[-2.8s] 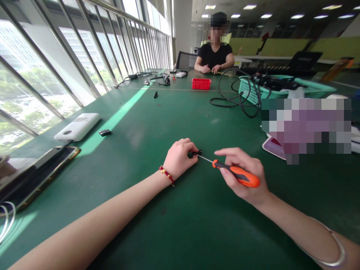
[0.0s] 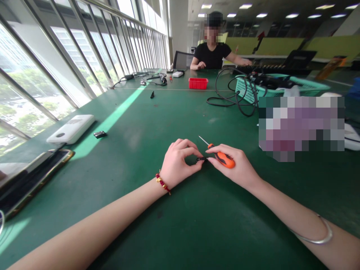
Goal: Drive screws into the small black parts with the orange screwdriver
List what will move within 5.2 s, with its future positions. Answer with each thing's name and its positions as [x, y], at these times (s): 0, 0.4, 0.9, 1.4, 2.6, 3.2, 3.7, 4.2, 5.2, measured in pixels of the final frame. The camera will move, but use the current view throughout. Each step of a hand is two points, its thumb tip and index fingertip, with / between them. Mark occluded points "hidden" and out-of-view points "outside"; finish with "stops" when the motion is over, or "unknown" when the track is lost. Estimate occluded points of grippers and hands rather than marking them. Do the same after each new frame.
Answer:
orange screwdriver: [220, 156] [224, 150] [223, 152] [221, 153] [220, 153] [224, 149] [241, 154] [233, 163] [230, 176]
small black part: [202, 158] [204, 161] [164, 152] [130, 152] [131, 151] [188, 156] [195, 155] stops
left hand: [202, 161]/[202, 160] [202, 167]/[203, 168] [165, 157]/[162, 157] [128, 156]/[124, 155] [130, 154]/[126, 153] [189, 158]/[186, 158] [195, 157]/[195, 157] [193, 159]/[194, 159] [195, 159]/[195, 160]
right hand: [212, 159]/[208, 155] [218, 152]/[213, 151] [216, 155]/[212, 154] [215, 156]/[210, 155] [214, 158]/[210, 156] [217, 153]/[213, 150] [228, 152]/[231, 154] [219, 161]/[222, 163] [215, 171]/[217, 154]

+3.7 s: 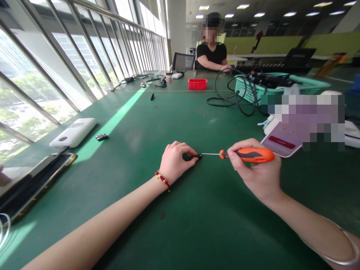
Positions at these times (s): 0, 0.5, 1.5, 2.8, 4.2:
orange screwdriver: [243, 154] [235, 164] [232, 176] [229, 175] [226, 162]
right hand: [229, 153]/[232, 155] [221, 162]/[224, 163] [217, 171]/[219, 155] [216, 176]/[217, 161] [219, 172]/[233, 144]

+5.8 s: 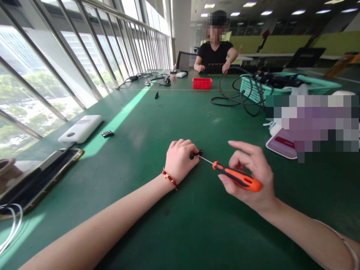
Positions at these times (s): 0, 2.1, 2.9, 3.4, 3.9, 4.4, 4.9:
orange screwdriver: [233, 175] [257, 152] [243, 156] [244, 156] [244, 160] [242, 164] [242, 164]
right hand: [220, 173]/[229, 146] [249, 165]/[255, 161] [235, 154]/[239, 158] [237, 151]/[240, 153] [234, 154]/[236, 147] [231, 158]/[235, 145] [231, 159]/[232, 150]

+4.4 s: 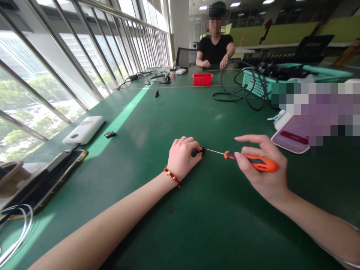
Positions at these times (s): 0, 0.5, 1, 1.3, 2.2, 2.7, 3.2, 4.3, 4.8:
orange screwdriver: [246, 160] [246, 160] [247, 158] [246, 158] [246, 150] [245, 148] [246, 150] [247, 157] [245, 161]
right hand: [234, 154]/[239, 140] [235, 156]/[236, 145] [235, 156]/[239, 142] [235, 155]/[240, 143] [234, 157]/[251, 131] [234, 158]/[250, 131] [235, 156]/[249, 132] [232, 155]/[246, 133] [231, 158]/[241, 132]

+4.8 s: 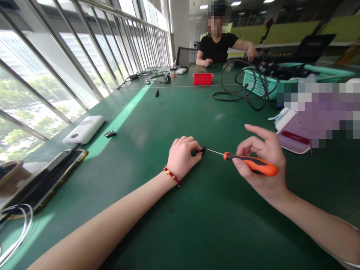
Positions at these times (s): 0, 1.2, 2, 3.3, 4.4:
orange screwdriver: [246, 161] [246, 162] [240, 142] [246, 167] [239, 164]
small black part: [201, 150] [201, 150] [201, 150] [197, 148] [129, 143]
left hand: [199, 153]/[200, 154] [199, 153]/[199, 154] [199, 152]/[199, 154] [194, 151]/[194, 152] [125, 141]/[123, 141]
right hand: [231, 158]/[242, 132] [234, 157]/[234, 151] [234, 158]/[261, 122] [234, 161]/[228, 161] [228, 162]/[225, 165]

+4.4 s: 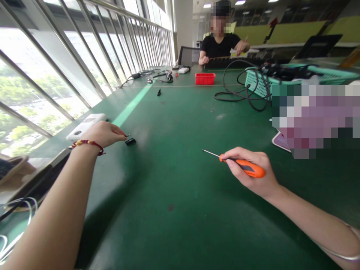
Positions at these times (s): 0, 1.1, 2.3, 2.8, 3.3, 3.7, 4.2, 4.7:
orange screwdriver: [238, 164] [238, 155] [221, 159] stops
small black part: [130, 141] [181, 147] [205, 160] stops
left hand: [127, 139]/[124, 139] [179, 152]/[179, 151] [202, 162]/[202, 161] [203, 162]/[204, 161] [205, 162]/[206, 160] stops
right hand: [227, 162]/[224, 165] [227, 156]/[224, 154] [212, 165]/[208, 159] [212, 162]/[209, 160] stops

